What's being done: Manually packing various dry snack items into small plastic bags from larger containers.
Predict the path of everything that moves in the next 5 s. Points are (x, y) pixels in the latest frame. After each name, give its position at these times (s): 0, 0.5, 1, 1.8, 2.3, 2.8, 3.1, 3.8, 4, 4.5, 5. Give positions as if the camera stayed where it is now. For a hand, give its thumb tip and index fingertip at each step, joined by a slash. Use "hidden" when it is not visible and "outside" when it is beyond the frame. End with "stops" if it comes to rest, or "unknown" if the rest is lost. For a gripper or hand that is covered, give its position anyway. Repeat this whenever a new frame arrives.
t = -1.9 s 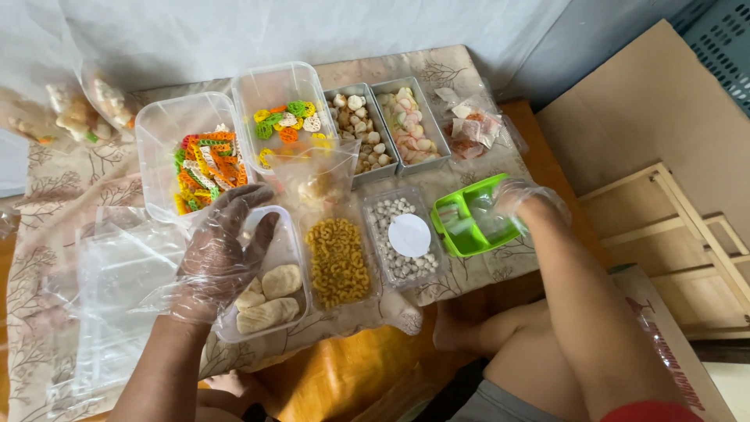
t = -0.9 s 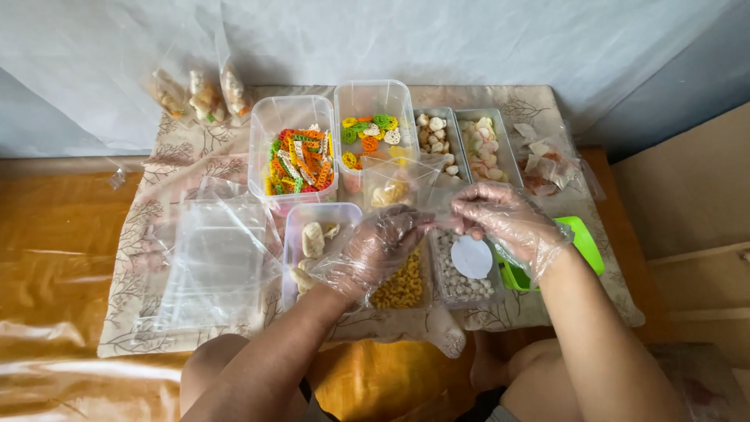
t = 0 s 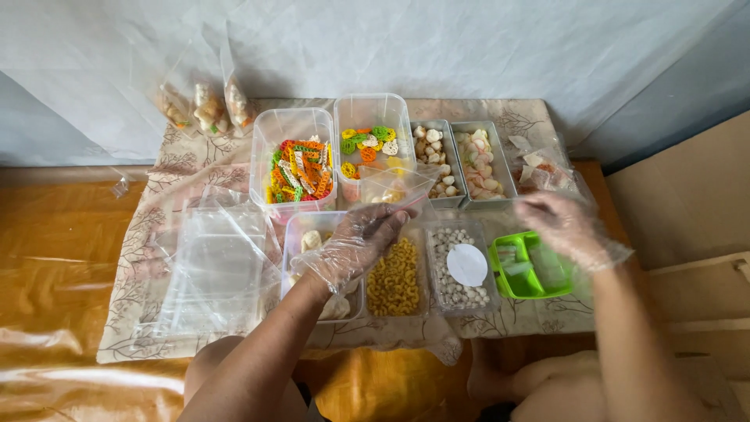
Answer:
small clear zip bag: (408, 211) (402, 203) (397, 199) (397, 215) (396, 224) (385, 218) (389, 224) (402, 234) (406, 237) (426, 247) (434, 249)
clear hinged box of small white snack balls: (462, 266) (462, 266) (462, 266) (462, 266) (462, 266) (462, 266) (449, 261) (466, 258) (476, 254) stops
left hand: (404, 218)/(414, 221) (386, 204)/(391, 199) (381, 192)/(374, 188) (414, 225)/(399, 186) (406, 241)/(405, 209) (404, 217)/(391, 193) (403, 224)/(394, 202) (419, 238)/(410, 219) (428, 238)/(419, 218) (446, 255)/(438, 239) (454, 252)/(442, 239)
right hand: (520, 215)/(520, 205) (420, 205)/(424, 199) (413, 199)/(420, 197) (408, 211)/(402, 218) (406, 223)/(414, 234) (437, 233)/(472, 193) (418, 270)/(456, 207) (513, 238)/(500, 206) (468, 265)/(458, 239) (451, 283)/(448, 263) (453, 275)/(450, 265)

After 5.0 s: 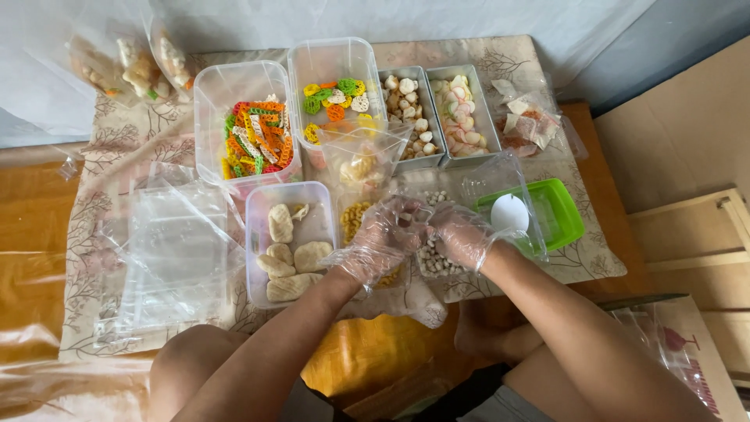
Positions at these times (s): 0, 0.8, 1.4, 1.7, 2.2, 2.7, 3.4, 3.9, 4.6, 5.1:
small clear zip bag: (411, 218) (418, 222) (425, 219) (424, 217) (424, 217) (425, 217) (425, 218) (420, 206) (422, 210) (427, 216)
left hand: (434, 221)/(421, 206) (434, 238)/(422, 215) (440, 236)/(429, 212) (443, 238)/(430, 215) (440, 235)/(431, 209) (444, 236)/(430, 209) (440, 234)/(429, 212) (435, 205)/(424, 187) (434, 218)/(423, 203) (437, 229)/(427, 204)
right hand: (436, 241)/(432, 230) (451, 223)/(447, 213) (448, 219)/(445, 210) (446, 211)/(445, 201) (450, 211)/(446, 202) (457, 216)/(445, 206) (455, 216)/(444, 207) (449, 236)/(444, 221) (435, 238)/(434, 232) (446, 227)/(444, 215)

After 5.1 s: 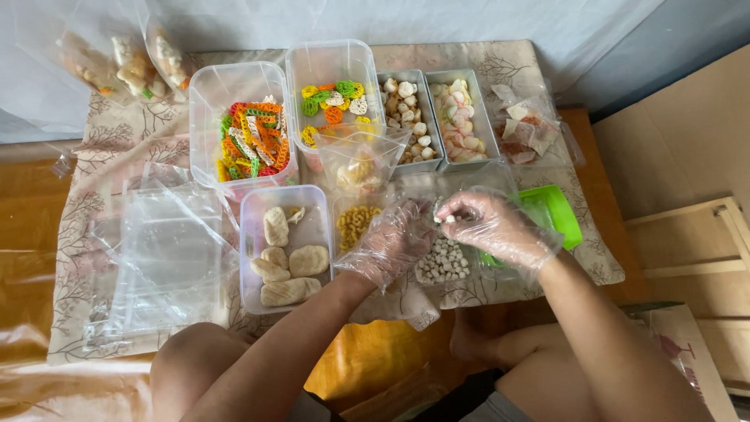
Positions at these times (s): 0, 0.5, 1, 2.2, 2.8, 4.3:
small clear zip bag: (424, 219) (423, 219) (423, 219) (411, 210) (418, 214) (424, 214)
left hand: (434, 232)/(424, 207) (435, 232)/(427, 209) (435, 237)/(428, 210) (416, 211)/(412, 197) (430, 223)/(423, 201) (434, 229)/(423, 203)
right hand: (444, 230)/(441, 218) (443, 223)/(438, 208) (451, 218)/(440, 205) (425, 255)/(421, 239) (444, 229)/(444, 223) (448, 213)/(443, 201)

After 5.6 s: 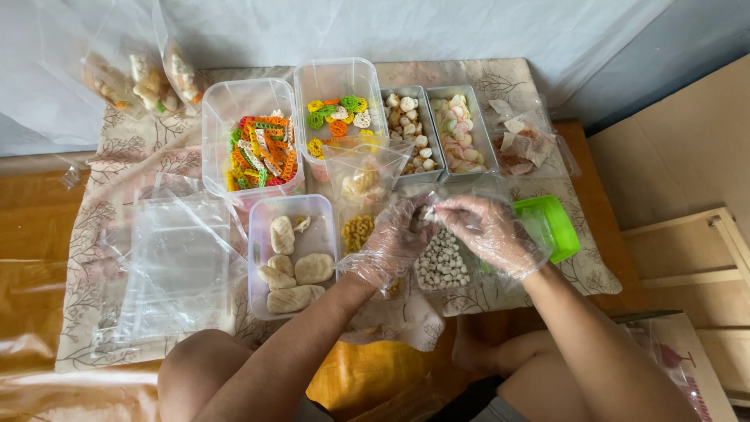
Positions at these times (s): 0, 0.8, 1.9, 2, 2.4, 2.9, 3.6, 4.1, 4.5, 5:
left hand: (434, 225)/(426, 203) (435, 224)/(421, 190) (417, 214)/(415, 204) (434, 237)/(423, 214) (439, 228)/(424, 205) (427, 220)/(419, 191) (438, 232)/(419, 219) (427, 236)/(418, 218) (431, 237)/(418, 217) (438, 244)/(425, 226)
right hand: (438, 217)/(436, 213) (440, 255)/(448, 247) (440, 215)/(437, 206) (436, 219)/(430, 207) (432, 221)/(431, 212) (447, 220)/(448, 213) (425, 257)/(434, 244) (427, 254)/(433, 240) (443, 223)/(446, 214) (432, 218)/(435, 209)

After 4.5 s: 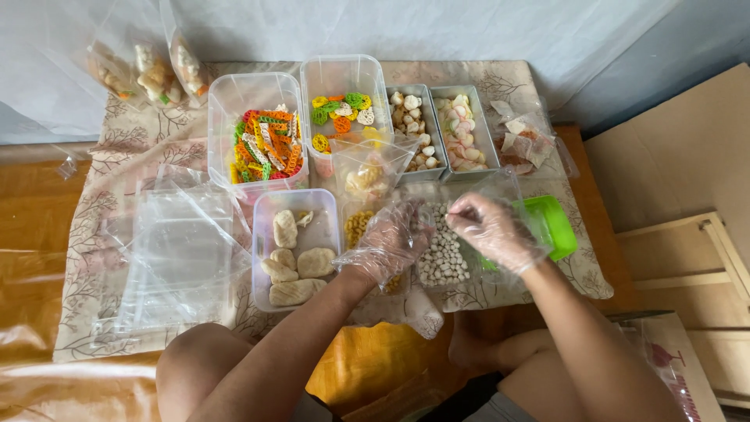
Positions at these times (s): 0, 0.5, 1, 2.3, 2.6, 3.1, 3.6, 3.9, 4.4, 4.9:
small clear zip bag: (421, 219) (424, 224) (423, 221) (384, 212) (381, 214) (409, 109) (374, 138) (360, 152) (356, 170) (358, 168)
left hand: (435, 234)/(422, 215) (442, 241)/(430, 223) (429, 231)/(431, 191) (382, 216)/(372, 201) (367, 208)/(363, 200) (338, 164)/(345, 134) (342, 162)/(348, 147) (343, 162)/(344, 141) (340, 161)/(338, 135) (330, 154)/(334, 148)
right hand: (446, 221)/(450, 212) (437, 215)/(440, 207) (431, 218)/(429, 213) (392, 215)/(389, 192) (394, 217)/(392, 213) (430, 122)/(436, 115) (389, 139)/(390, 133) (379, 141)/(375, 133) (391, 145)/(379, 132) (400, 149)/(398, 143)

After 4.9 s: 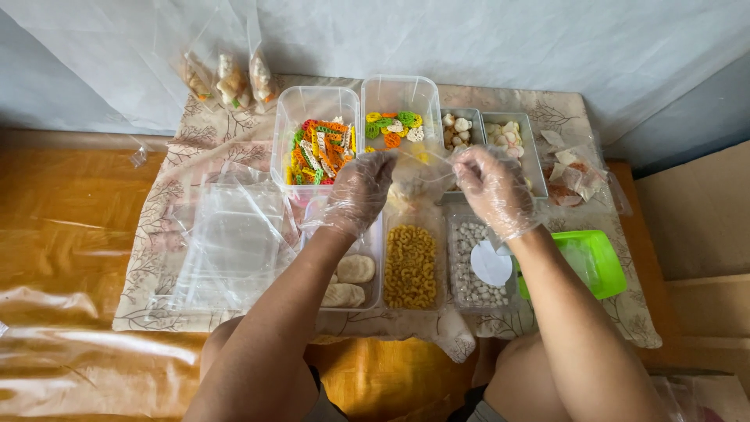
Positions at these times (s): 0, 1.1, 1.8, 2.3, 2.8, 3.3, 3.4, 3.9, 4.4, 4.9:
small clear zip bag: (415, 183) (432, 163) (423, 155) (423, 155) (416, 160) (404, 170) (394, 191) (423, 208) (431, 186) (428, 188)
clear pouch of mixed snacks: (416, 185) (445, 156) (437, 154) (436, 154) (430, 158) (407, 176) (392, 191) (415, 210) (428, 187) (424, 188)
left hand: (392, 167)/(396, 161) (403, 157)/(407, 159) (396, 162)/(401, 161) (397, 162)/(399, 159) (389, 154)/(393, 151) (381, 162)/(386, 155) (379, 183)/(396, 170) (362, 215)/(433, 213) (388, 151)/(387, 150) (385, 146)/(382, 149)
right hand: (458, 169)/(457, 163) (517, 135)/(519, 117) (471, 166)/(474, 162) (469, 169)/(474, 164) (462, 173)/(463, 168) (475, 162)/(459, 164) (466, 162)/(456, 154) (474, 165)/(472, 176) (477, 155)/(480, 160) (471, 158)/(477, 164)

